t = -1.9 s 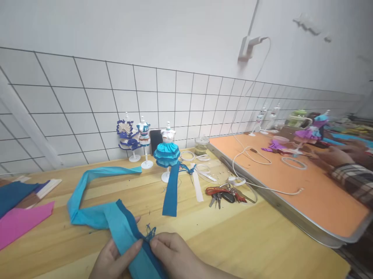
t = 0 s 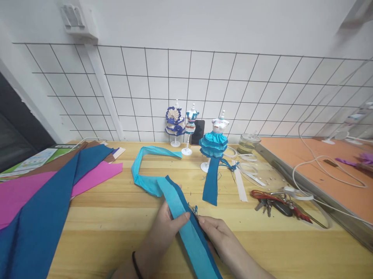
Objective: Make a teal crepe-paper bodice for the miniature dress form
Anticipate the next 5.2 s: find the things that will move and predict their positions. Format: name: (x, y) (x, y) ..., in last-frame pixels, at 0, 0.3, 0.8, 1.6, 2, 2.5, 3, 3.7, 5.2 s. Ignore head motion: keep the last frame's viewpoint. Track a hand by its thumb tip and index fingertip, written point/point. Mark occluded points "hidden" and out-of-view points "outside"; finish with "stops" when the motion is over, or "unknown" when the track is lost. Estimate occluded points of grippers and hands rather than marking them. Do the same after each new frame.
black and yellow thread snips: (199, 225) (193, 218) (198, 223) (195, 218) stops
left hand: (191, 210)/(186, 193) (187, 205)/(182, 191) (187, 206)/(181, 190) (190, 211)/(174, 184) (190, 210)/(180, 189) (191, 210)/(182, 188) (191, 211)/(182, 189) (189, 206)/(182, 188) (187, 204)/(179, 185)
right hand: (196, 215)/(197, 237) (196, 220)/(196, 240) (195, 216)/(203, 238) (196, 216)/(189, 235) (197, 215)/(185, 228) (198, 216)/(190, 234) (197, 214)/(194, 235) (197, 215)/(204, 235) (197, 217)/(196, 235)

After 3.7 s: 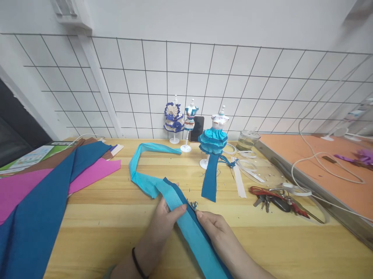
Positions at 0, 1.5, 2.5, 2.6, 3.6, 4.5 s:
two-tone teal crepe-paper strip: (191, 230) (189, 228) (187, 226) stops
black and yellow thread snips: (194, 212) (194, 212) (194, 214) (194, 212) (201, 206) (205, 224)
left hand: (188, 202)/(181, 184) (185, 200)/(178, 182) (184, 202)/(173, 182) (185, 201)/(172, 181) (185, 203)/(178, 185) (187, 207)/(177, 182)
right hand: (196, 211)/(203, 231) (195, 213)/(194, 232) (197, 218)/(192, 224) (197, 218)/(192, 225) (203, 205)/(198, 221) (200, 210)/(209, 234)

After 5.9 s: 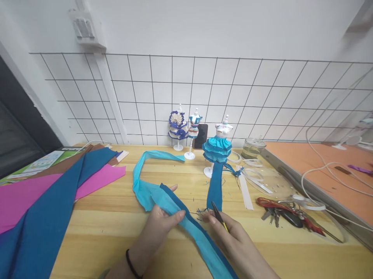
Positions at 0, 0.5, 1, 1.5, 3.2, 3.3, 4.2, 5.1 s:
two-tone teal crepe-paper strip: (196, 232) (193, 232) (194, 233) (196, 237) (198, 240) (197, 239) (195, 236) (198, 239)
black and yellow thread snips: (220, 219) (200, 225) (199, 225) hidden hidden hidden hidden hidden
left hand: (185, 209)/(174, 186) (190, 216)/(178, 190) (190, 216)/(178, 191) (196, 222)/(184, 196) (196, 222)/(185, 199) unknown
right hand: (209, 215)/(202, 221) (205, 232)/(197, 227) (203, 227)/(196, 239) (201, 222)/(189, 228) (199, 221)/(197, 242) (199, 222)/(198, 243) (200, 226)/(200, 245) (202, 222)/(191, 226)

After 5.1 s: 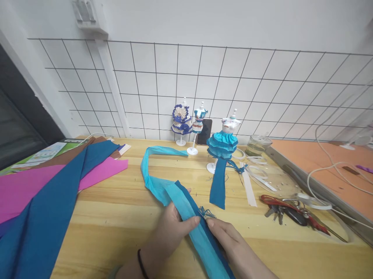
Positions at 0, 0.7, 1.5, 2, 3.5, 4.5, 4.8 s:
two-tone teal crepe-paper strip: (202, 233) (202, 235) (202, 235) (204, 234) (195, 229) stops
left hand: (200, 216)/(190, 191) (201, 216)/(191, 193) (201, 216)/(192, 192) (197, 211)/(195, 193) (194, 212)/(193, 199) (194, 213)/(187, 193) (194, 214)/(187, 193)
right hand: (206, 217)/(194, 220) (205, 216)/(193, 222) (205, 216)/(199, 234) (207, 217)/(203, 234) (204, 220)/(199, 234) (205, 223)/(197, 231) (205, 223)/(202, 235)

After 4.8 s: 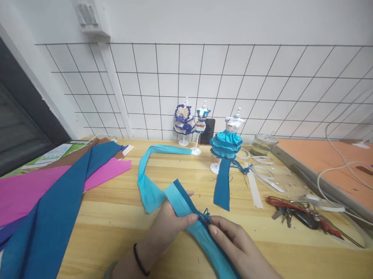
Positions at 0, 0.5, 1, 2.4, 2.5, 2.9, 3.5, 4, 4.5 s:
two-tone teal crepe-paper strip: (199, 230) (197, 231) (192, 230) (193, 230) (195, 231) (196, 232) (200, 236) stops
long light turquoise crepe-paper strip: (143, 164) (143, 164) (143, 164) (144, 162) (144, 163) (142, 164) (143, 164) (143, 164) (152, 169)
black and yellow thread snips: (206, 221) (226, 231) (227, 221) (235, 212) (219, 217) (217, 242) (217, 246) (216, 242) (211, 229)
left hand: (198, 215)/(190, 194) (195, 213)/(190, 193) (189, 203)/(184, 188) (194, 207)/(190, 190) (197, 211)/(192, 194) (198, 212)/(196, 197) (205, 221)/(198, 201) (207, 223)/(200, 203) (206, 222)/(200, 203)
right hand: (209, 225)/(206, 237) (220, 212)/(221, 239) (217, 231)/(220, 232) (221, 212)/(219, 212) (219, 214)/(217, 229) (212, 223)/(215, 249) (208, 220)/(214, 247) (206, 220)/(205, 240) (207, 220)/(201, 235)

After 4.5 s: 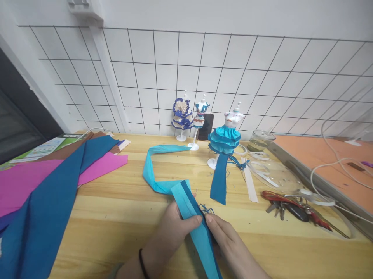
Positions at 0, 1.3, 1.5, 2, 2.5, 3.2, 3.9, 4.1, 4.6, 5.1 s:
two-tone teal crepe-paper strip: (199, 231) (199, 229) (197, 230) (198, 228) (203, 234) (203, 235) (204, 234) (204, 234) (200, 233) (204, 239)
left hand: (203, 216)/(197, 198) (196, 200)/(195, 193) (195, 204)/(192, 188) (193, 201)/(191, 186) (205, 214)/(199, 196) (205, 215)/(200, 200) (206, 216)/(200, 201) (204, 215)/(198, 199) (197, 204)/(190, 189) (203, 211)/(194, 193)
right hand: (203, 214)/(198, 229) (205, 216)/(203, 232) (204, 217)/(201, 233) (207, 218)/(195, 220) (207, 217)/(202, 212) (207, 216)/(198, 213) (207, 214)/(198, 226) (206, 214)/(197, 224) (205, 216)/(197, 228) (206, 216)/(199, 212)

